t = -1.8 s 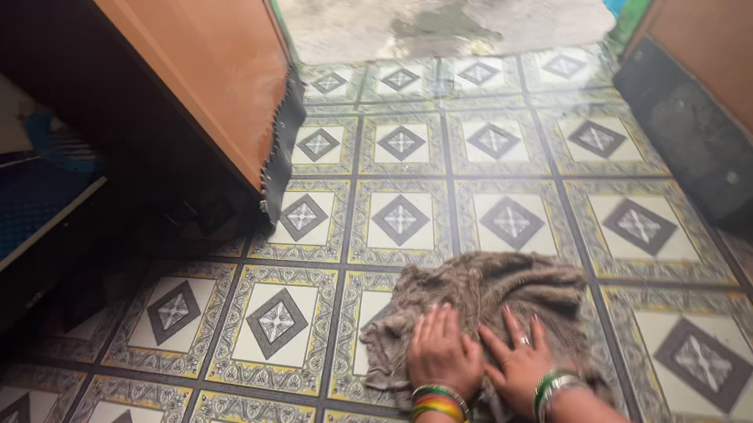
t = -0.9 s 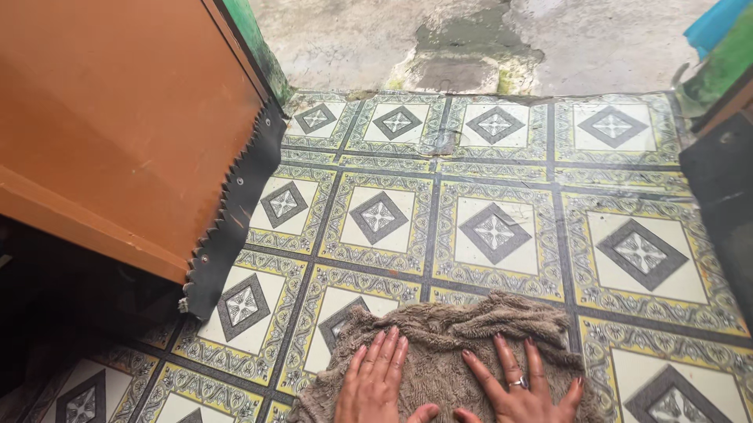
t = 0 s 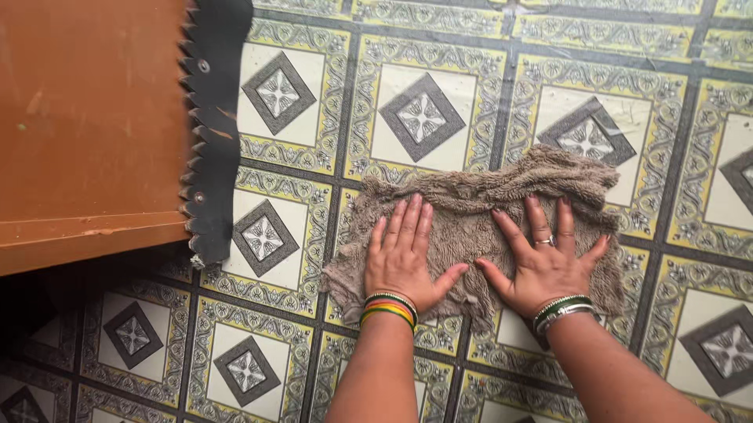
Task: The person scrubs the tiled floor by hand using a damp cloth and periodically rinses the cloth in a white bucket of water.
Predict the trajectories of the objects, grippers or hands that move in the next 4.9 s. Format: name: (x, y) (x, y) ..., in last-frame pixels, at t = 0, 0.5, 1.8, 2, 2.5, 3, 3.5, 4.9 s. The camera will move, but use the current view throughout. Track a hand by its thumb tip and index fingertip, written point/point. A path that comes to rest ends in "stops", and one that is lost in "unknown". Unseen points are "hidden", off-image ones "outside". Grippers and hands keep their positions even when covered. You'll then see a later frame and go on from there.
gray-brown floor cloth: (473, 241) (470, 285) (521, 359) (529, 379) (497, 323) (494, 296) (479, 336) (485, 329)
left hand: (467, 275)/(425, 209) (476, 338)/(423, 299) (531, 421)/(502, 351) outside/(504, 385) (520, 391)/(475, 315) (506, 359)/(464, 285) (482, 401)/(471, 355) outside/(467, 330)
right hand: (482, 267)/(501, 216) (460, 289)/(470, 238) (536, 383)/(524, 336) outside/(538, 375) (508, 371)/(503, 311) (493, 320)/(489, 274) (511, 352)/(492, 325) (529, 374)/(492, 305)

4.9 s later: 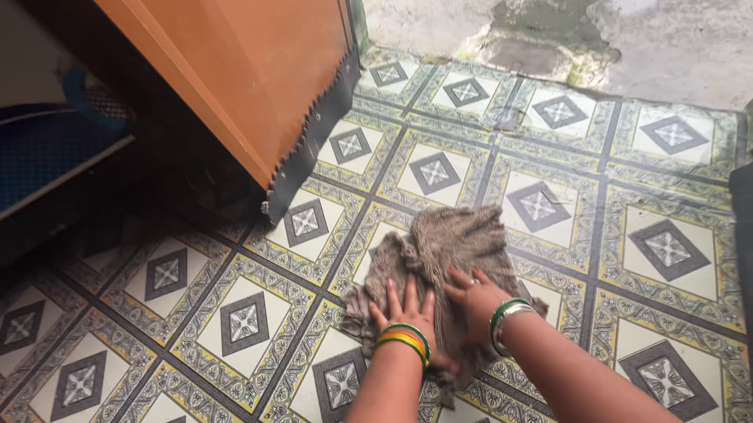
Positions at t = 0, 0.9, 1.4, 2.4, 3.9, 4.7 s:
gray-brown floor cloth: (440, 291) (436, 227) (517, 292) (586, 317) (647, 350) (630, 280)
left hand: (452, 375)/(426, 288) (435, 276)/(430, 218) (513, 323)/(513, 300) (572, 360)/(580, 322) (628, 396)/(639, 357) (603, 303)/(623, 274)
right hand: (469, 345)/(448, 285) (453, 272)/(443, 212) (556, 347)/(529, 295) (618, 409)/(598, 310) outside/(665, 359) (618, 348)/(645, 271)

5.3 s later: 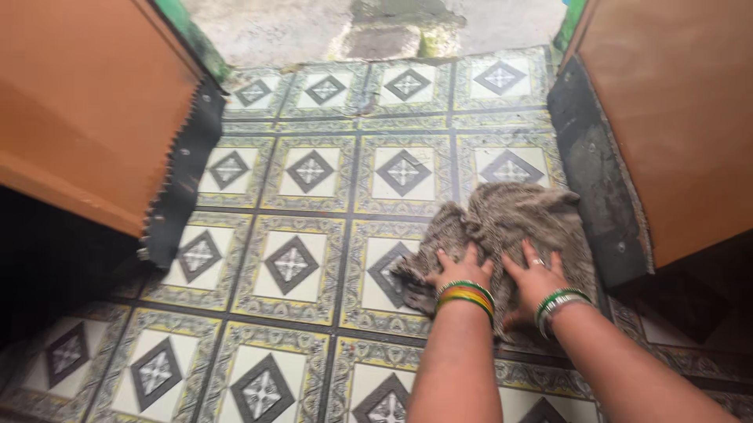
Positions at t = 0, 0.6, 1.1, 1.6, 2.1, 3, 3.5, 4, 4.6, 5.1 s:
gray-brown floor cloth: (497, 258) (499, 307) (488, 274) (485, 302) (473, 270) (524, 343) (566, 333) (555, 290) (531, 337) (476, 248)
left hand: (490, 286)/(492, 261) (477, 344)/(486, 307) (471, 293)/(478, 267) (465, 341)/(473, 305) (461, 289)/(470, 262) (517, 383)/(520, 358) (555, 354)/(563, 328) (566, 318)/(573, 281) outside/(520, 331) (479, 304)/(480, 234)
right hand: (506, 332)/(505, 254) (514, 402)/(498, 301) (501, 344)/(490, 259) (515, 392)/(488, 297) (498, 333)/(480, 253) (551, 420)/(541, 354) (565, 409)/(583, 323) (560, 345)/(594, 288) outside/(547, 327) (502, 307)/(493, 230)

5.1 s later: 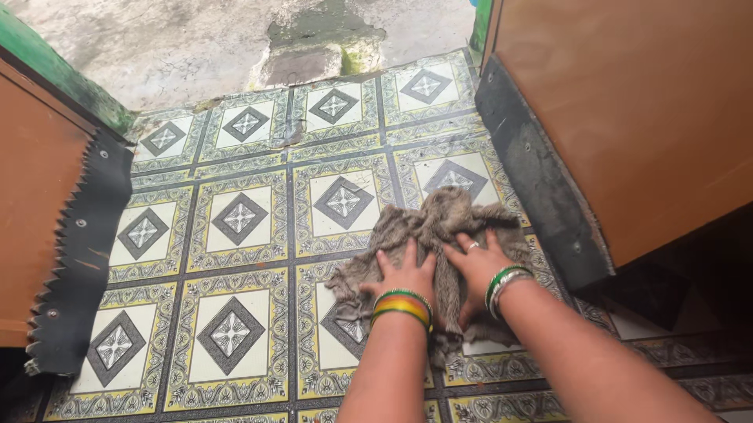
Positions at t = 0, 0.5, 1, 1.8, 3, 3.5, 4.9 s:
gray-brown floor cloth: (431, 268) (436, 265) (351, 318) (322, 241) (363, 216) (383, 252) (376, 256)
left hand: (444, 333)/(432, 251) (431, 296)/(429, 262) (344, 337)/(335, 288) (319, 285)/(302, 229) (364, 252)/(360, 208) (384, 298)/(380, 254) (378, 314)/(373, 253)
right hand: (468, 331)/(446, 243) (437, 350)/(443, 268) (351, 408)/(346, 309) (352, 267)/(332, 217) (386, 254)/(367, 199) (409, 313)/(395, 247) (402, 302)/(383, 244)

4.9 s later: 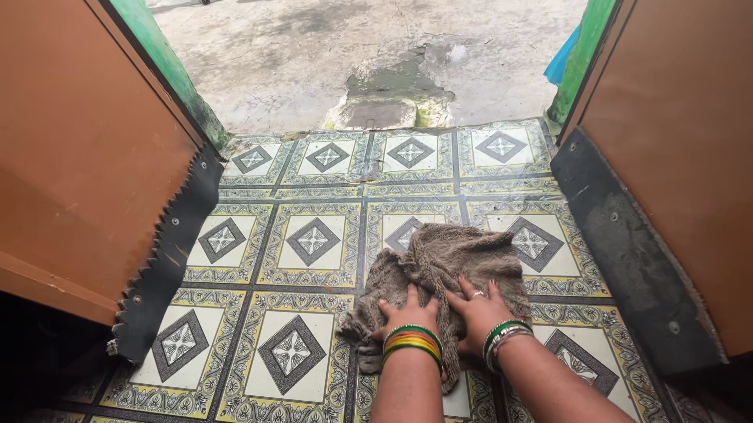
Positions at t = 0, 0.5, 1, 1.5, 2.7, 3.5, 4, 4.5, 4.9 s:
gray-brown floor cloth: (440, 300) (433, 302) (427, 291) (432, 311) (433, 348) (404, 292) (395, 378) (364, 375) (329, 334)
left hand: (441, 358)/(437, 296) (430, 339)/(429, 294) (431, 347)/(426, 285) (433, 352)/(428, 308) (424, 389)/(427, 347) (400, 325)/(403, 287) (382, 417)/(388, 376) (346, 422)/(348, 369) (325, 398)/(321, 323)
right hand: (461, 349)/(446, 288) (451, 362)/(440, 288) (451, 336)/(435, 276) (457, 382)/(442, 303) outside/(436, 343) (424, 359)/(413, 278) outside/(399, 373) outside/(352, 361) (341, 398)/(323, 315)

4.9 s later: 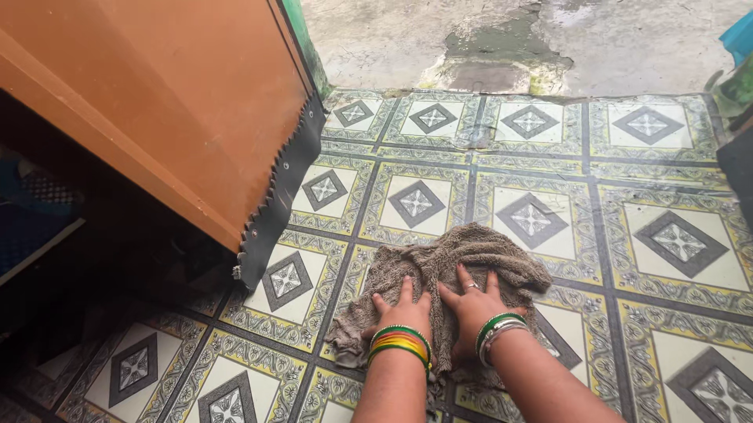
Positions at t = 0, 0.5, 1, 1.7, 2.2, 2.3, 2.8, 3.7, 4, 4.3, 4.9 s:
gray-brown floor cloth: (442, 303) (433, 316) (412, 364) (379, 296) (363, 361) (363, 368) (338, 351) (323, 355) (318, 390) (307, 366) (305, 363)
left hand: (435, 366)/(430, 290) (429, 367)/(422, 309) outside/(396, 353) (375, 344)/(370, 280) outside/(362, 359) outside/(360, 362) (330, 383)/(333, 325) (321, 410)/(324, 350) outside/(318, 381) (304, 408)/(304, 347) (308, 409)/(306, 349)
right hand: (457, 371)/(437, 283) (454, 388)/(436, 313) outside/(408, 367) (401, 358)/(382, 280) outside/(375, 363) outside/(369, 369) (352, 417)/(340, 333) outside/(338, 360) outside/(330, 389) outside/(311, 354) outside/(318, 359)

